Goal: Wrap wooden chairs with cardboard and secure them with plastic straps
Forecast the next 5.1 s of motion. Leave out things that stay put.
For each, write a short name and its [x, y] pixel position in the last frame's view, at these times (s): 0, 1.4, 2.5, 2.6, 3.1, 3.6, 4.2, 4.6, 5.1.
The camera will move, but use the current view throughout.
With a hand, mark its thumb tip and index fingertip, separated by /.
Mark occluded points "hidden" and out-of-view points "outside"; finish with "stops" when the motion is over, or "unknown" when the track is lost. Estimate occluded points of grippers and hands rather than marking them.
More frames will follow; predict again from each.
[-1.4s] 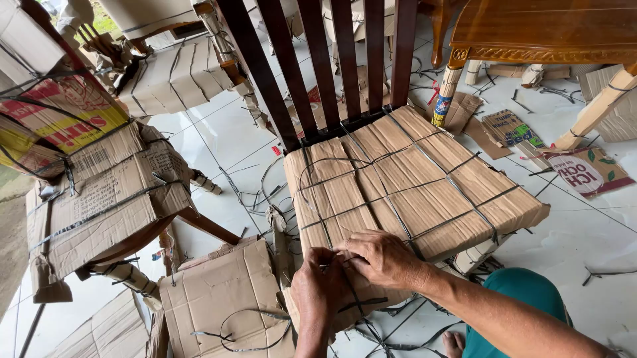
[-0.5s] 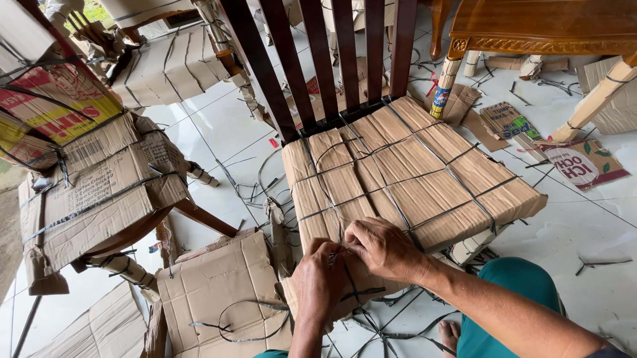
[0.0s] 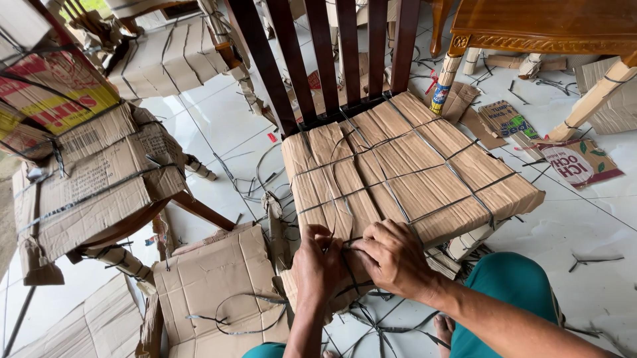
black plastic strap: [343, 239] [356, 259] [310, 183] [311, 181] [333, 180] [340, 186] [338, 196] [324, 176] [326, 172]
left hand: [337, 241]/[327, 236] [336, 243]/[328, 237] [338, 208]/[325, 197] [336, 208]/[321, 194] [333, 201]/[331, 205] [337, 195]/[333, 204] [332, 191]/[332, 194] [312, 185]/[297, 172] [323, 185]/[314, 181]
right hand: [358, 250]/[351, 246] [393, 297]/[389, 301] [304, 141]/[300, 145] [309, 137]/[305, 141] [331, 137]/[335, 121] [351, 212]/[346, 203] [349, 177]/[344, 184] [321, 144]/[319, 147] [328, 134]/[322, 137]

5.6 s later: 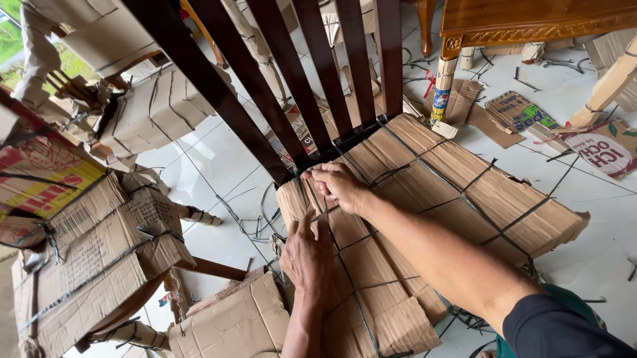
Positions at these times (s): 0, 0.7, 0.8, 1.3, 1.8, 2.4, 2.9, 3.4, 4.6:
black plastic strap: [325, 209] [323, 192] [320, 189] [326, 190] [330, 199] [331, 203] [322, 201] [321, 201] [328, 202]
left hand: [320, 217]/[314, 212] [321, 224]/[323, 216] stops
right hand: [312, 173]/[305, 176] [331, 150]/[322, 147] [329, 151]/[321, 148] [333, 159]/[335, 157] [341, 216]/[340, 215] [340, 220]/[342, 221] [338, 219]/[342, 222] [339, 220]/[341, 222] [341, 223]/[352, 228]

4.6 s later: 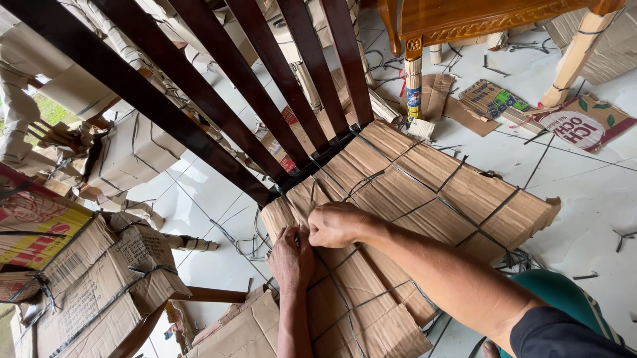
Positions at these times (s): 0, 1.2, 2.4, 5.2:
black plastic strap: [305, 219] [310, 234] [330, 270] [295, 234]
left hand: [303, 226]/[304, 235] [321, 249]/[329, 245] outside/[366, 344] [300, 308]/[291, 286]
right hand: [319, 238]/[331, 241] [290, 206]/[287, 217] [296, 194]/[297, 200] [271, 207]/[269, 209]

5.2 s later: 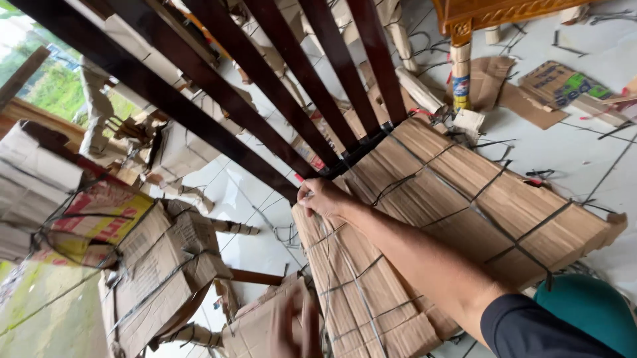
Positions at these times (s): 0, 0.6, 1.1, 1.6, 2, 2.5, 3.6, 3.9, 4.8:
black plastic strap: [323, 229] [323, 205] [319, 197] [312, 190] [312, 192] [315, 185] [313, 199] [314, 197] [313, 203]
left hand: [319, 304]/[313, 282] [319, 201]/[321, 206] [320, 199]/[318, 208] [311, 195]/[312, 198] [301, 196]/[306, 200] [323, 192]/[328, 195] [311, 200]/[318, 211] [306, 195]/[319, 204] [312, 199]/[313, 210]
right hand: [302, 202]/[300, 203] [307, 190]/[305, 189] [310, 187]/[309, 185] [317, 171]/[313, 171] [316, 170]/[313, 168] [315, 163]/[309, 159] [314, 191]/[316, 195] [313, 182]/[314, 185] [318, 192]/[311, 198]

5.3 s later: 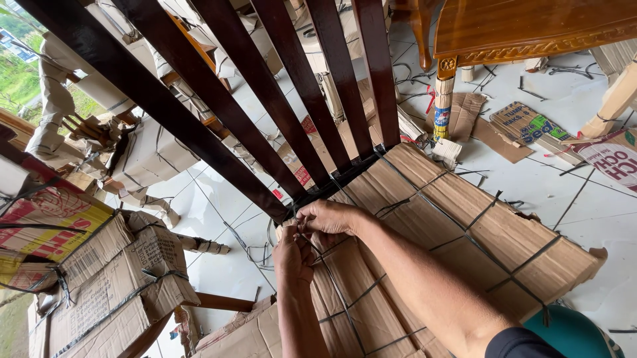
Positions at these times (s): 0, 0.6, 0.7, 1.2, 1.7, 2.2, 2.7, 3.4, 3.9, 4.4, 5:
black plastic strap: [302, 231] [303, 233] [303, 235] [302, 217] [301, 230] [305, 231] [308, 228] [310, 239] [317, 240] stops
left hand: [299, 223]/[301, 235] [299, 227]/[299, 235] [296, 227]/[302, 235] [281, 220]/[297, 228] [275, 231]/[284, 250] [291, 233]/[305, 242] [299, 229]/[290, 243] [308, 236]/[306, 236] [314, 237]/[309, 235] [313, 235]/[314, 234] [311, 229]/[314, 227]
right hand: [300, 229]/[290, 226] [304, 233]/[304, 239] [306, 222]/[312, 231] [304, 189]/[302, 203] [306, 225]/[321, 224] [301, 222]/[320, 219] [318, 213]/[334, 220] [318, 263]/[330, 270] [319, 229]/[318, 234] [326, 235]/[318, 232] [327, 233]/[315, 233]

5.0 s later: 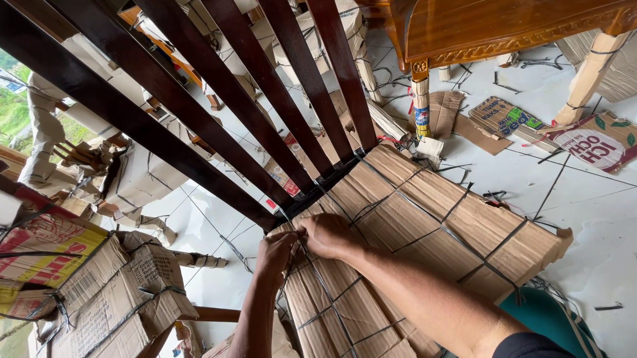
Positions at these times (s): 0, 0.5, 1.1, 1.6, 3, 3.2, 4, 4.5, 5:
left hand: [296, 234]/[299, 232] [293, 237]/[294, 240] [287, 233]/[294, 237] [285, 236]/[289, 240] [287, 231]/[293, 237] [286, 234]/[287, 245] [275, 246]/[290, 244] [280, 242]/[293, 260] [281, 282]/[286, 294]
right hand: [311, 236]/[300, 237] [305, 221]/[306, 227] [294, 217]/[294, 214] [292, 235]/[288, 230] [299, 237]/[293, 232] [291, 229]/[299, 228] [288, 222]/[292, 226] [303, 206]/[301, 211] [316, 205]/[315, 199]

